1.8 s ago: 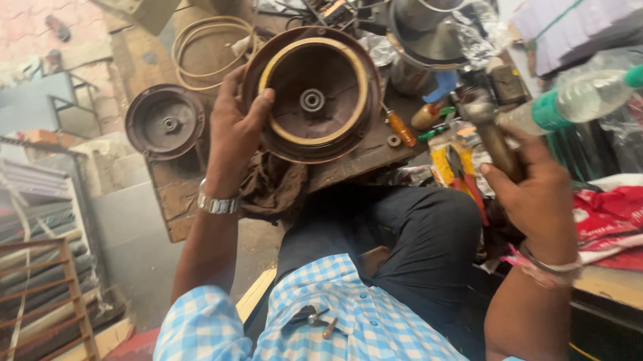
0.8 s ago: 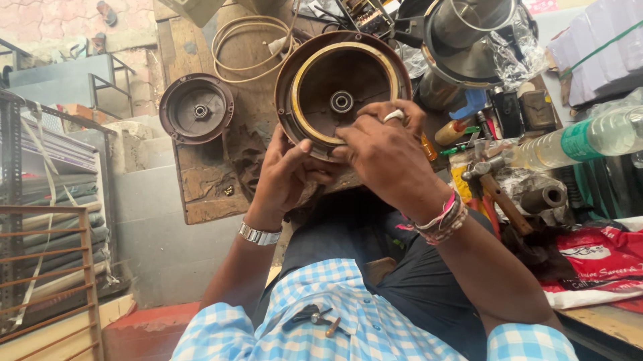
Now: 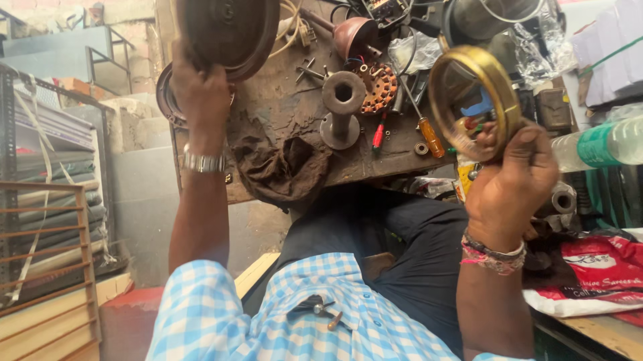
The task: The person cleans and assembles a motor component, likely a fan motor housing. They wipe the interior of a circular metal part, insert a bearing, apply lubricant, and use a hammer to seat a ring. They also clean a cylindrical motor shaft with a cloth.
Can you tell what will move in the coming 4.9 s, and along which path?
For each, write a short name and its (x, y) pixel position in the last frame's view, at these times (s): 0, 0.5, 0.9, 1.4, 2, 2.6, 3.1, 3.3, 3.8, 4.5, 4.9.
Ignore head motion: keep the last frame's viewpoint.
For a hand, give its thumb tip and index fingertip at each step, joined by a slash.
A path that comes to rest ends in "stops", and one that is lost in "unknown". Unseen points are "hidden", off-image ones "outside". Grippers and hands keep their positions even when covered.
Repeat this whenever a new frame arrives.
large brown fan motor cover: (227, 22) (260, 45) (266, 38) (295, 65) stops
gold metal ring: (474, 103) (443, 122) (369, 148) (322, 143) (295, 100) (323, 129) (320, 132) stops
dark brown cloth rag: (281, 168) (281, 168) (281, 168) (281, 168) (312, 147) (348, 136) (309, 187) (316, 179) (318, 194) (311, 186) (314, 184)
left hand: (214, 60)/(192, 31) (241, 67)/(237, 47) (260, 62)/(261, 57) (316, 146)/(307, 147) (303, 107)/(279, 76) (336, 125)/(330, 115) (335, 130)/(326, 125) (335, 133)/(326, 126) (337, 128)/(327, 124) (334, 129)/(322, 125) (334, 133)/(325, 126)
right hand: (532, 134)/(505, 136) (483, 139)/(466, 139) (401, 146)/(388, 147) (323, 167)/(318, 147) (289, 196)/(273, 171) (342, 162)/(332, 150) (317, 188)/(308, 170) (327, 160)/(326, 160) (331, 178)/(325, 166) (313, 174)/(313, 170) (332, 153)/(331, 148)

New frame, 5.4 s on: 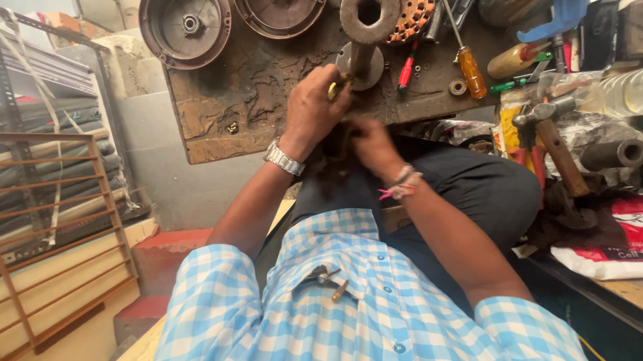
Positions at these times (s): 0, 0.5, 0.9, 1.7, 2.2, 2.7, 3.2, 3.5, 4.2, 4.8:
gold metal ring: (335, 90) (337, 90) (335, 92) (339, 87) (338, 84) (340, 83) (344, 82) (346, 83) (347, 76) (348, 90)
dark brown cloth rag: (334, 155) (381, 103) (335, 154) (380, 97) (342, 135) (356, 107) (341, 153) (420, 110) (389, 122) (402, 110)
left hand: (351, 87)/(340, 79) (355, 85)/(341, 79) (352, 87)/(344, 81) (350, 84)/(347, 74) (347, 82)/(349, 72) (350, 84)/(351, 72) (357, 82)/(354, 73) (358, 81)/(354, 72) (358, 77)/(356, 67) (342, 108)/(331, 76)
right hand: (352, 142)/(338, 122) (348, 122)/(338, 107) (357, 103)/(344, 96) (350, 120)/(341, 106) (363, 96)/(356, 83) (357, 116)/(352, 99) (344, 146)/(341, 122) (374, 116)/(368, 93) (390, 127)/(384, 115) (405, 102)/(410, 89)

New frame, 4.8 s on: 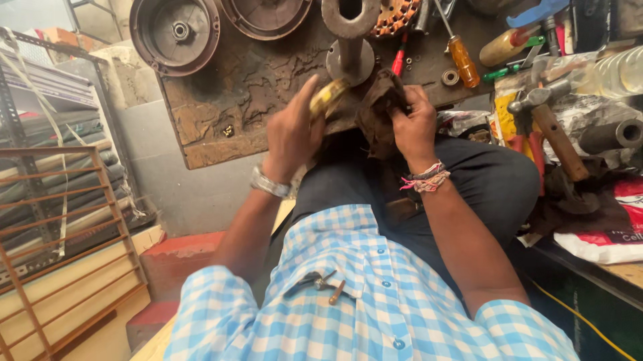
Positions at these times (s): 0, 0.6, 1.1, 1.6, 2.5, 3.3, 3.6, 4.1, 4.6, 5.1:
gold metal ring: (328, 97) (326, 93) (325, 90) (330, 89) (338, 85) (339, 91) (335, 92) (335, 96) stops
dark brown cloth rag: (381, 112) (383, 111) (337, 134) (370, 81) (365, 97) (418, 69) stops
tool with thick tan wooden handle: (503, 47) (503, 47) (503, 47) (503, 47) (503, 47) (524, 56) (514, 51) hidden hidden hidden
small green-handled blade: (535, 42) (535, 42) (535, 42) (535, 42) (535, 42) hidden hidden hidden (513, 45) (513, 53)
left hand: (324, 116)/(309, 86) (340, 83)/(334, 75) (338, 82)/(333, 75) (335, 99)/(336, 43) (329, 111)/(330, 51) (321, 103)/(322, 44) (322, 107)/(331, 53) (321, 105)/(332, 52) (323, 106)/(335, 59) (325, 109)/(341, 78)
right hand: (386, 103)/(389, 90) (345, 107)/(335, 91) (348, 133)/(340, 123) (376, 79)/(377, 59) (392, 87)/(377, 72) (550, 46)/(564, 50) (506, 43)/(562, 25) (529, 26)/(553, 7) (523, 53)/(529, 38) (515, 60)/(521, 45)

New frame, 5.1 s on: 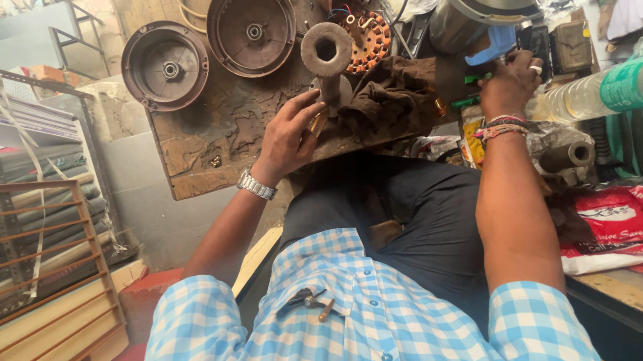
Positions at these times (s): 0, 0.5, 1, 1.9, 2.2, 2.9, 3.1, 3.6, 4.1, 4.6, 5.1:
small green-handled blade: (478, 78) (520, 66) (338, 131) (333, 127) hidden hidden hidden hidden hidden hidden hidden
left hand: (308, 132)/(322, 103) (315, 135)/(325, 115) (326, 142)/(322, 133) (312, 111)/(311, 98) (325, 121)/(327, 108) (324, 113)/(325, 105) stops
right hand: (481, 84)/(485, 71) (525, 66)/(543, 54) (351, 136)/(352, 128) (338, 131)/(338, 124) (334, 127)/(332, 118) (328, 138)/(329, 136) (329, 143)/(327, 136) (330, 142)/(327, 133) (332, 139)/(329, 132) (326, 139)/(329, 138) (323, 142)/(329, 139)

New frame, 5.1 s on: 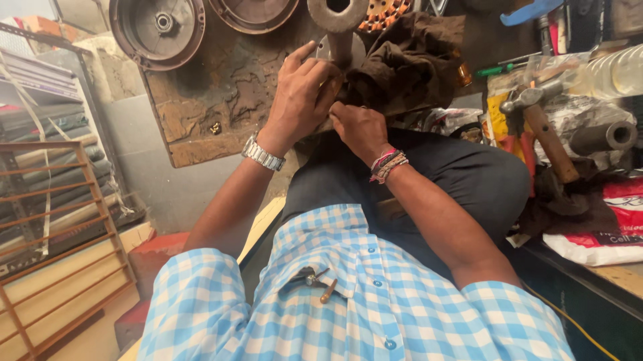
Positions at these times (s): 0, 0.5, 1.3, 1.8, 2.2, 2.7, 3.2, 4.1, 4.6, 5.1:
right hand: (333, 114)/(339, 111) (331, 114)/(336, 108) (332, 112)/(337, 109) (327, 119)/(330, 108) (330, 115)/(332, 112) (331, 123)/(330, 115) (342, 99)/(340, 89) (341, 101)/(349, 102) (337, 109)/(346, 104) (333, 113)/(341, 107)

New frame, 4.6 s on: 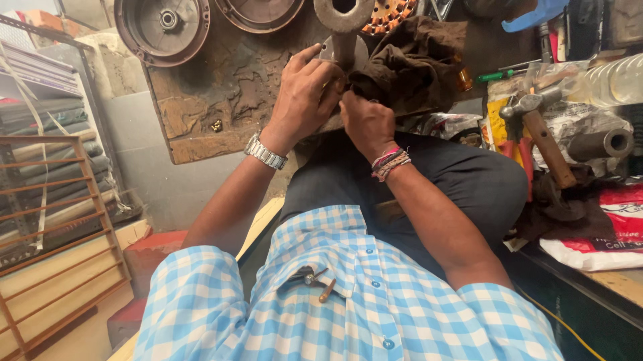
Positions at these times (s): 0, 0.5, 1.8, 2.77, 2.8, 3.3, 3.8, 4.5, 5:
right hand: (338, 110)/(348, 106) (335, 114)/(343, 108) (333, 115)/(337, 96) (332, 108)/(338, 95) (333, 106)/(339, 96) (337, 108)/(345, 100) (338, 107)/(348, 101) (332, 114)/(340, 102) (332, 114)/(342, 110)

